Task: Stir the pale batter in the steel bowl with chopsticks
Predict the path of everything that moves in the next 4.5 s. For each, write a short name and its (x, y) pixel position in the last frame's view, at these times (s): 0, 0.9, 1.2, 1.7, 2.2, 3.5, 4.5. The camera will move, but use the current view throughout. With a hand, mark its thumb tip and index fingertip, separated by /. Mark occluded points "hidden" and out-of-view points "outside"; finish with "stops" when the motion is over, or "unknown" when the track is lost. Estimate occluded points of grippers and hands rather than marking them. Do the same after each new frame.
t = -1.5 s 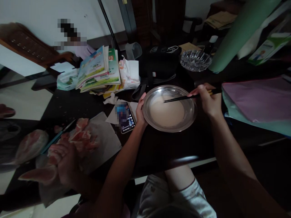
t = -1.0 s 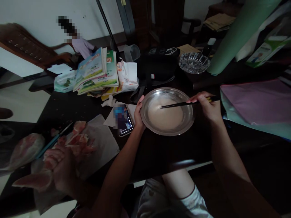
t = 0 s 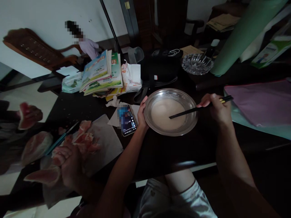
pair of black chopsticks: (200, 108) (196, 105) (193, 107) (200, 107) (192, 105) (193, 107) (193, 108)

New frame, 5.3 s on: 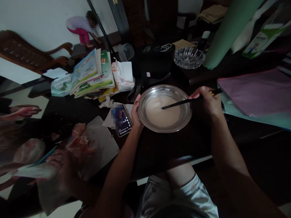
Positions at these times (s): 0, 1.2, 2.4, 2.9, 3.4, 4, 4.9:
pair of black chopsticks: (191, 100) (185, 102) (191, 103) (185, 102) (192, 101) (187, 100) (188, 104)

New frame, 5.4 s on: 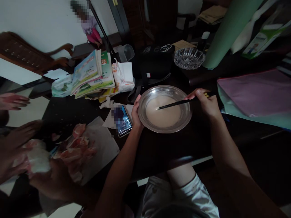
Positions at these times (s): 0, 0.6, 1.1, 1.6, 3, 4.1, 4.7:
pair of black chopsticks: (187, 101) (189, 104) (185, 103) (191, 100) (185, 105) (191, 104) (193, 101)
right hand: (197, 90)/(191, 99) (199, 90)/(191, 101) (196, 92)/(189, 101) (200, 88)/(193, 100) (194, 96)/(189, 102) (199, 90)/(192, 101) (201, 88)/(194, 100)

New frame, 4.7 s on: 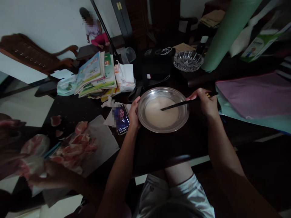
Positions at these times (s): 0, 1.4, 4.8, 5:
pair of black chopsticks: (189, 101) (185, 107) (190, 102) (186, 101)
left hand: (137, 102)/(140, 98) (145, 115)/(142, 111) unknown

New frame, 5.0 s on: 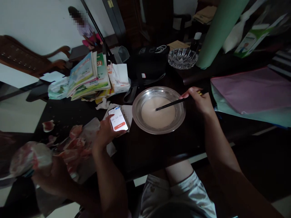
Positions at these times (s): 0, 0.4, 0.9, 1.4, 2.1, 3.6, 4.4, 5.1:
pair of black chopsticks: (182, 100) (181, 100) (186, 101) (181, 103) (181, 104) (178, 105) stops
left hand: (125, 131)/(113, 116) (110, 121)/(107, 117) (112, 117)/(108, 117) (119, 110)/(120, 105) (133, 103)/(139, 103) (132, 106)/(135, 107) stops

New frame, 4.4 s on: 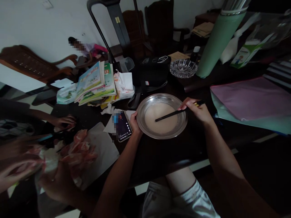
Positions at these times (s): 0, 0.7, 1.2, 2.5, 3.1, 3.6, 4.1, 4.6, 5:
pair of black chopsticks: (180, 111) (180, 110) (188, 108) (182, 108) (182, 111) (185, 107) (185, 111) (182, 107) (186, 107)
right hand: (188, 101)/(184, 109) (188, 100)/(185, 108) (193, 97)/(188, 107) (190, 98)/(186, 106) (189, 99)/(185, 108) (192, 96)/(188, 106) stops

